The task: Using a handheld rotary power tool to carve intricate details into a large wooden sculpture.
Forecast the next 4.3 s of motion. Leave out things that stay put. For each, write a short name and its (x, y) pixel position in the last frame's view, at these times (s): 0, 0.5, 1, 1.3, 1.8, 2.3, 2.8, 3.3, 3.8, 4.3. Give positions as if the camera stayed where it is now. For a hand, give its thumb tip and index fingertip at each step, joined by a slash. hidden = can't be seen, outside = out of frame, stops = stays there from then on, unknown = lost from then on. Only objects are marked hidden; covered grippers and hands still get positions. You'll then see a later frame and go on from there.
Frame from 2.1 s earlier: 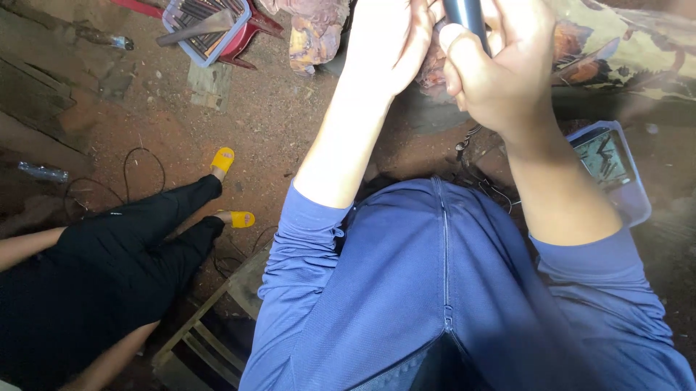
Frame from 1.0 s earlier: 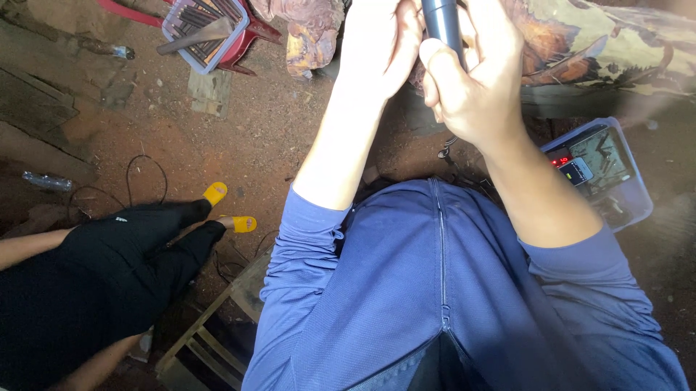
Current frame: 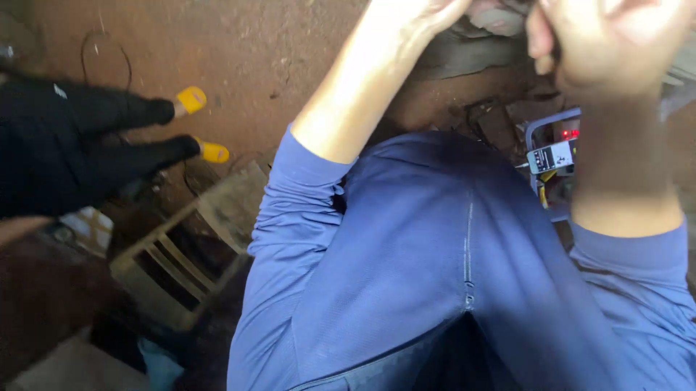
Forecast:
black handheld rotary carving tool: outside (620, 33) outside outside outside (595, 40) (444, 90) (527, 169) (605, 235) (600, 229)
right hand: outside/(556, 46) (582, 48)/(606, 21) outside outside (667, 148)/outside (560, 110)/(625, 23) (426, 130)/(465, 78) (493, 192)/(541, 160) (559, 248)/(628, 226) (562, 246)/(628, 215)

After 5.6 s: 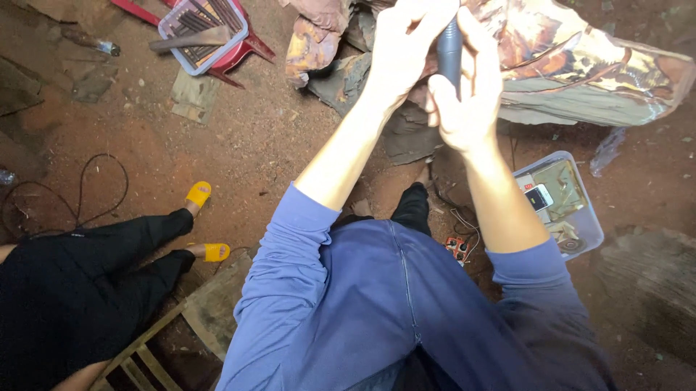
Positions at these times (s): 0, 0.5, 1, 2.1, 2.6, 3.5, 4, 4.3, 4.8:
black handheld rotary carving tool: (449, 41) outside (455, 4) outside outside (458, 3) (460, 0) stops
right hand: (439, 75)/(461, 19) (452, 24)/outside (448, 19)/outside (451, 19)/outside (448, 21)/outside (447, 34)/outside (449, 29)/outside (448, 31)/outside (450, 29)/outside

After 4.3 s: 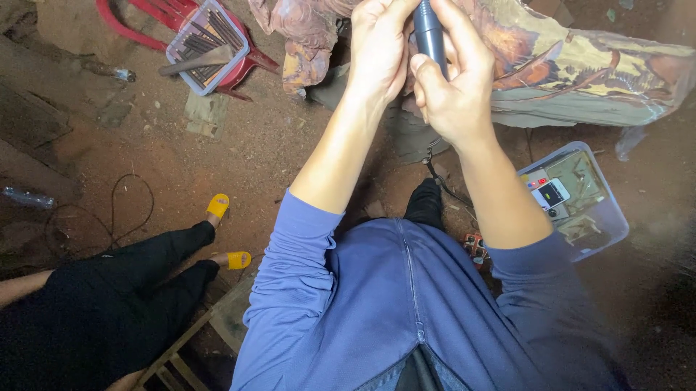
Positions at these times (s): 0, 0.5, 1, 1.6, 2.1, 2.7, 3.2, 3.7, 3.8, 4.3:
black handheld rotary carving tool: (427, 28) (430, 24) (429, 27) (426, 26) (422, 28) (420, 27) (422, 30) (426, 37) (435, 40) (426, 20)
left hand: outside/(399, 18) outside/(405, 16) outside/(408, 20) outside/(404, 23) outside outside outside outside outside/(439, 3) outside
right hand: (420, 57)/outside (422, 56)/outside (420, 58)/outside (415, 57)/outside (411, 59)/(430, 1) (411, 60)/(429, 1) (413, 61)/outside (414, 72)/(436, 9) (424, 78)/(439, 14) (426, 61)/outside

